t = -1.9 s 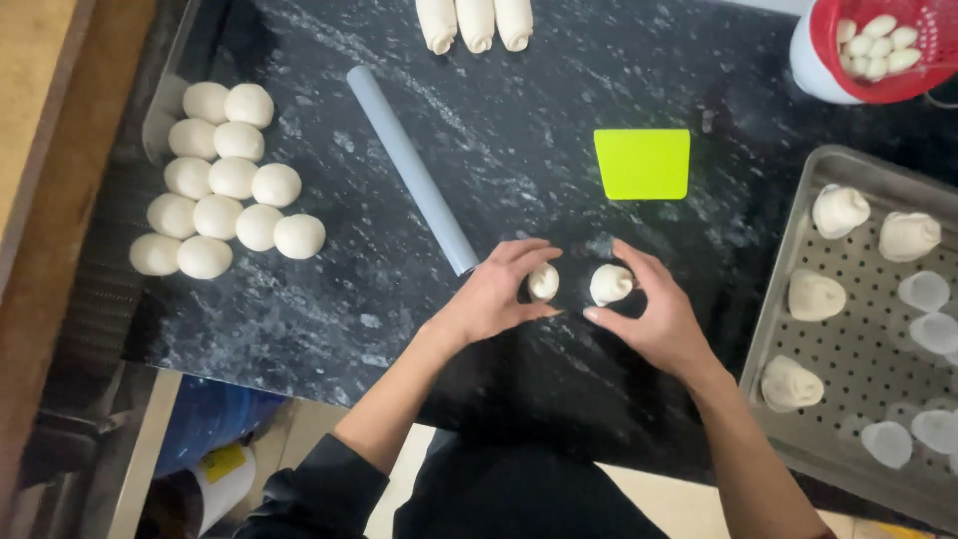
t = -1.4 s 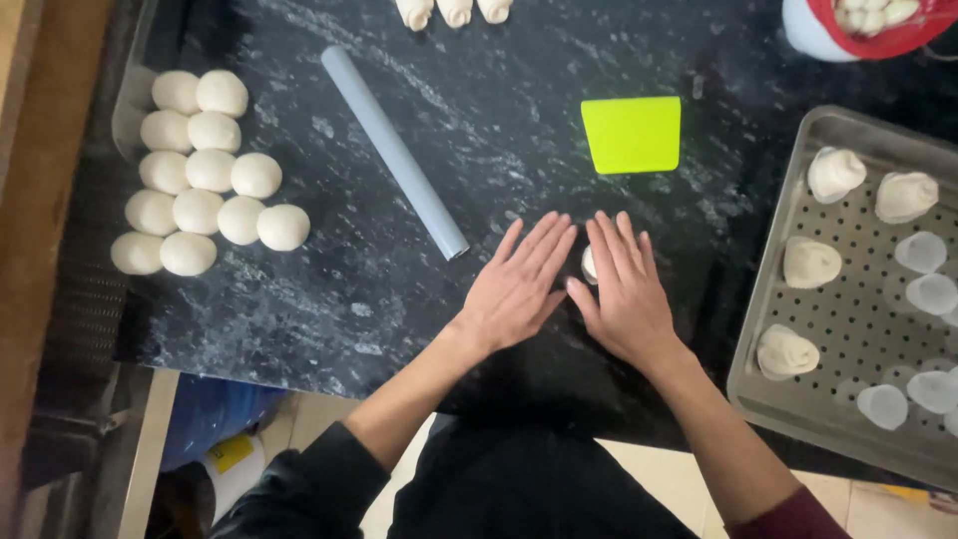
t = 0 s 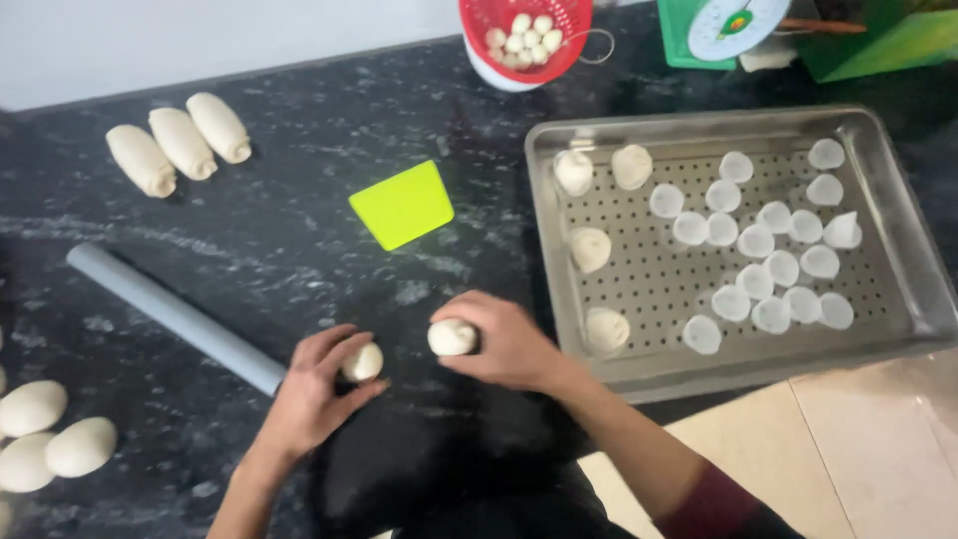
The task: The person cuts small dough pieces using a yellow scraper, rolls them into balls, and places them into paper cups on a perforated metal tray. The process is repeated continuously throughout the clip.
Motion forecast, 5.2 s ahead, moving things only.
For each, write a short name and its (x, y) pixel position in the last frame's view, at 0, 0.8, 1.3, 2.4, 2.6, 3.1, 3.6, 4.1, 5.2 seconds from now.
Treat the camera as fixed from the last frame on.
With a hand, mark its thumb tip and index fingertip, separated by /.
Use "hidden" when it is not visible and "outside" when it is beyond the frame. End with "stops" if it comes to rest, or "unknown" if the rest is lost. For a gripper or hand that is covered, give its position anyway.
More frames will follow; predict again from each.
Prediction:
swirled dough piece: (452, 337) (736, 216) (667, 198) (672, 173) stops
swirled dough piece: (361, 361) (356, 362) (356, 362) (356, 362) (361, 359) (676, 244) (822, 213) (760, 153) hidden
left hand: (379, 382)/(366, 332) (678, 216)/(655, 194) (679, 246)/(644, 215) (284, 438)/(287, 419) (287, 443)/(282, 427) (679, 201)/(662, 174) (726, 190)/(719, 175) (733, 212)/(717, 189) (517, 265)/(499, 253)
right hand: (448, 356)/(441, 321) (742, 232)/(743, 192) (681, 211)/(669, 162) (415, 368)/(373, 329) (377, 394)/(339, 352) (667, 270)/(664, 222) (818, 228)/(813, 194) (755, 171)/(754, 135) (631, 184)/(604, 154)

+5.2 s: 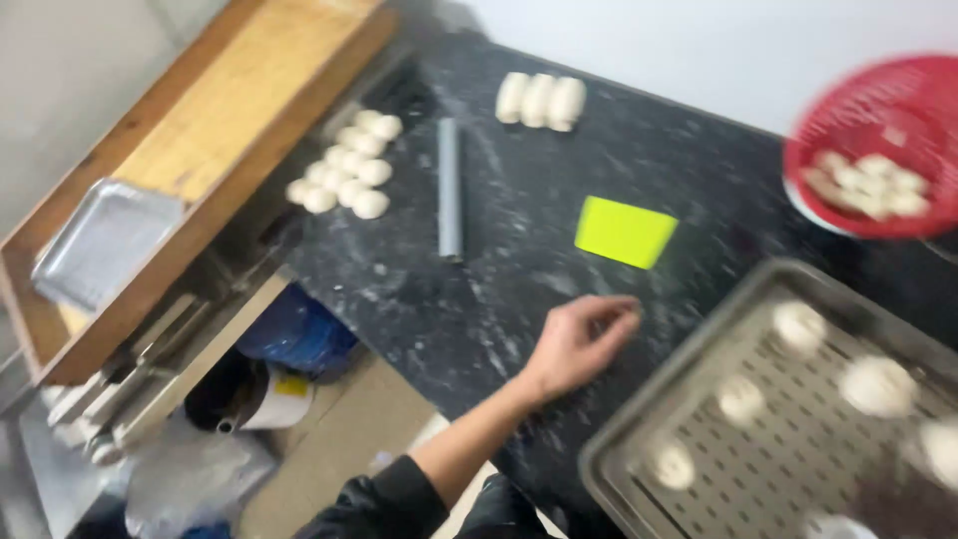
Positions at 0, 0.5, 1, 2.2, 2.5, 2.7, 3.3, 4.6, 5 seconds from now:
yellow-green dough scraper: (624, 232) (624, 232) (624, 232) (524, 303) (518, 301) (517, 298) (531, 301) (588, 209) (588, 209)
rolled dough log: (512, 97) (512, 97) (535, 96) (516, 293) (513, 296) (514, 295) (513, 297) hidden hidden
left hand: (639, 320)/(641, 304) (497, 120)/(499, 113) (542, 80)/(529, 79) (510, 312)/(529, 281) (510, 312)/(528, 286) (509, 313)/(527, 287) (508, 314)/(525, 290) (521, 307)/(544, 278) (503, 327)/(535, 295)
right hand: (871, 397)/(872, 345) (597, 246)/(628, 222) (481, 237)/(511, 214) (515, 311)/(552, 311) (516, 302)/(549, 303) (514, 301)/(548, 300) (523, 312)/(549, 309) (539, 307)/(566, 277) (544, 352)/(561, 303)

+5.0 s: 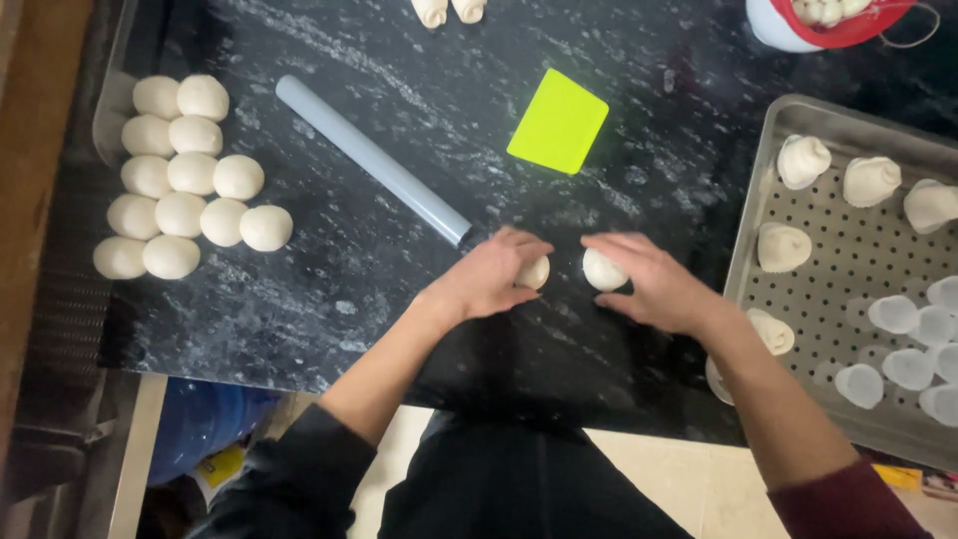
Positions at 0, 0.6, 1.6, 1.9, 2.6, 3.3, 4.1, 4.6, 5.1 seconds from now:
swirled dough piece: (605, 268) (606, 284) (608, 283) (609, 282) (611, 281) (607, 284) (667, 308) (914, 347) (923, 338)
dough bun in paper cup: (783, 247) (783, 247) (783, 247) (783, 247) (783, 247) (783, 247) (783, 247) (752, 221) (796, 222)
left hand: (539, 302)/(552, 250) (558, 308)/(557, 239) (573, 291)/(573, 280) (570, 289)/(572, 279) (569, 284)/(569, 277) (554, 328)/(554, 325) (707, 262)/(712, 239) (753, 251)/(759, 209) (779, 374)/(774, 315)
right hand: (600, 305)/(588, 245) (588, 304)/(594, 250) (612, 260)/(605, 251) (622, 260)/(612, 249) (625, 268)/(613, 253) (605, 304)/(594, 256) (648, 327)/(653, 285) (895, 374)/(901, 323) (907, 358)/(908, 310)

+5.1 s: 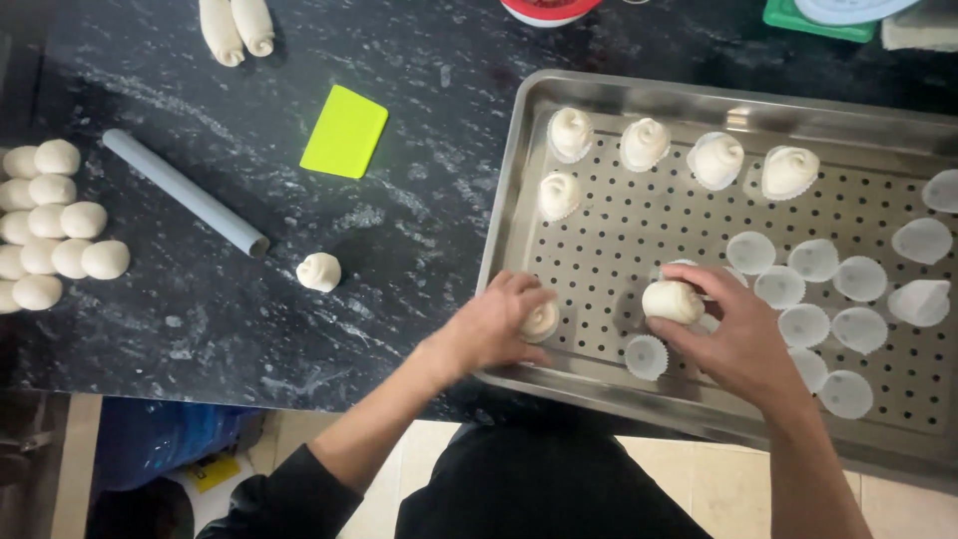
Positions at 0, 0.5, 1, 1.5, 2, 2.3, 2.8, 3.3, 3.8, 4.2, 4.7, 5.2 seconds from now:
swirled dough piece: (672, 302) (690, 314) (727, 343) (685, 360) (622, 345) (538, 330) stops
swirled dough piece: (319, 273) (319, 273) (319, 273) (319, 273) (319, 273) (319, 273) (319, 273) (338, 274) (712, 308) (778, 314) (728, 269) (675, 251)
dough bun in paper cup: (537, 317) (555, 262) stops
white paper cup: (645, 356) (645, 356) (658, 359) (648, 352) (616, 352) (532, 338) hidden hidden hidden hidden hidden hidden
left hand: (552, 351)/(555, 292) (559, 284)/(559, 239) (646, 370)/(657, 358) (646, 401)/(665, 310) (487, 290)/(483, 257) (376, 270)/(375, 251) (335, 267)/(313, 242) (359, 278)/(348, 249) (731, 325)/(708, 269) (684, 293)/(681, 282) (704, 317)/(680, 243) (605, 296)/(584, 243)
right hand: (650, 325)/(658, 275) (670, 336)/(685, 286) (704, 364)/(725, 318) (660, 381)/(680, 323) (606, 368)/(611, 306) (529, 353)/(520, 296) (551, 302)/(560, 270) (695, 291)/(692, 265) (693, 346)/(733, 285) (751, 335)/(795, 284) (708, 289)/(728, 250) (671, 271)/(677, 232)

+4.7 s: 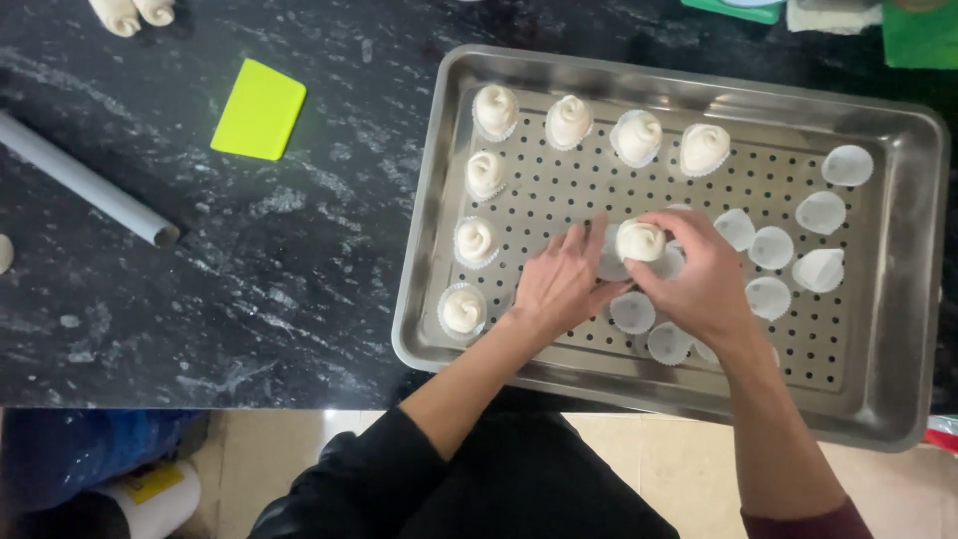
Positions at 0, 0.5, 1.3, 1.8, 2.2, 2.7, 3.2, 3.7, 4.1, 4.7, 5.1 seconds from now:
yellow-green dough scraper: (259, 111) (259, 111) (259, 111) (249, 117) (272, 196) (320, 248) (277, 250) (282, 242) (264, 160) (245, 174) (245, 174)
swirled dough piece: (641, 241) (595, 226) (555, 190) stops
rolled dough log: (154, 9) (154, 9) (154, 9) outside outside (283, 250) (270, 250) (278, 248) hidden hidden hidden
swirled dough piece: hidden hidden hidden hidden hidden hidden hidden hidden hidden (298, 231) (316, 255)
swirled dough piece: hidden hidden hidden hidden hidden hidden hidden hidden (254, 246) (220, 253) (213, 253)
white paper cup: (612, 252) (584, 233) hidden hidden hidden hidden hidden hidden hidden hidden hidden
left hand: (623, 290)/(600, 218) (521, 271)/(500, 218) (350, 234)/(340, 206) outside outside (289, 263)/(264, 237) (280, 274)/(276, 231) (278, 278)/(279, 234) (272, 276)/(271, 229) (245, 282)/(240, 226) (237, 277)/(235, 230)
right hand: (624, 262)/(640, 222) (592, 246)/(596, 207) (553, 200)/(564, 151) (254, 146)/(281, 82) (276, 223)/(310, 168) (299, 254)/(341, 265) (272, 263)/(300, 273) (279, 264)/(312, 259) (271, 176)/(300, 175) (280, 255)/(284, 208) (306, 278)/(310, 236)

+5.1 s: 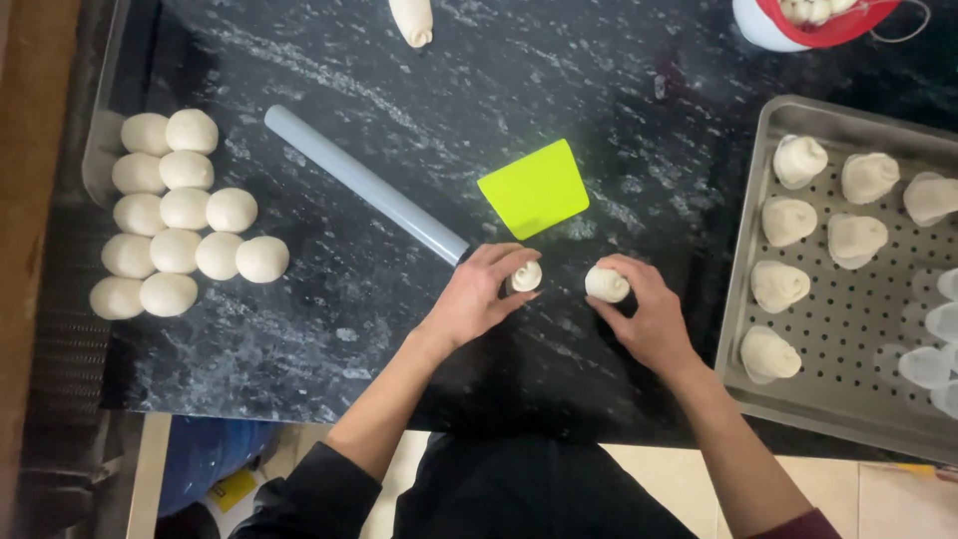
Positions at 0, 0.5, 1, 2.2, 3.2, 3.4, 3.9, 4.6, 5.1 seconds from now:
swirled dough piece: (606, 283) (594, 278) (607, 284) (830, 355) outside outside (907, 329) (879, 310) (879, 310)
swirled dough piece: (524, 275) (525, 275) (527, 275) (593, 284) (601, 286) (601, 286) (601, 286) (574, 279) (860, 311)
white paper cup: (925, 367) (925, 367) (925, 367) (925, 367) (934, 358) (957, 360) (874, 328) hidden hidden
left hand: (534, 301)/(540, 253) (562, 291)/(563, 225) (532, 311)/(549, 244) (622, 321)/(625, 251) (925, 416)/(929, 323) (929, 425)/(908, 337) (758, 316)/(750, 288) (593, 293)/(574, 251) (872, 344)/(863, 291)
right hand: (588, 305)/(602, 264) (563, 293)/(591, 238) (589, 319)/(605, 245) (784, 374)/(809, 322) outside (949, 381)/outside (867, 345)/(888, 277) (861, 323)/(889, 270) (905, 316)/(916, 310)

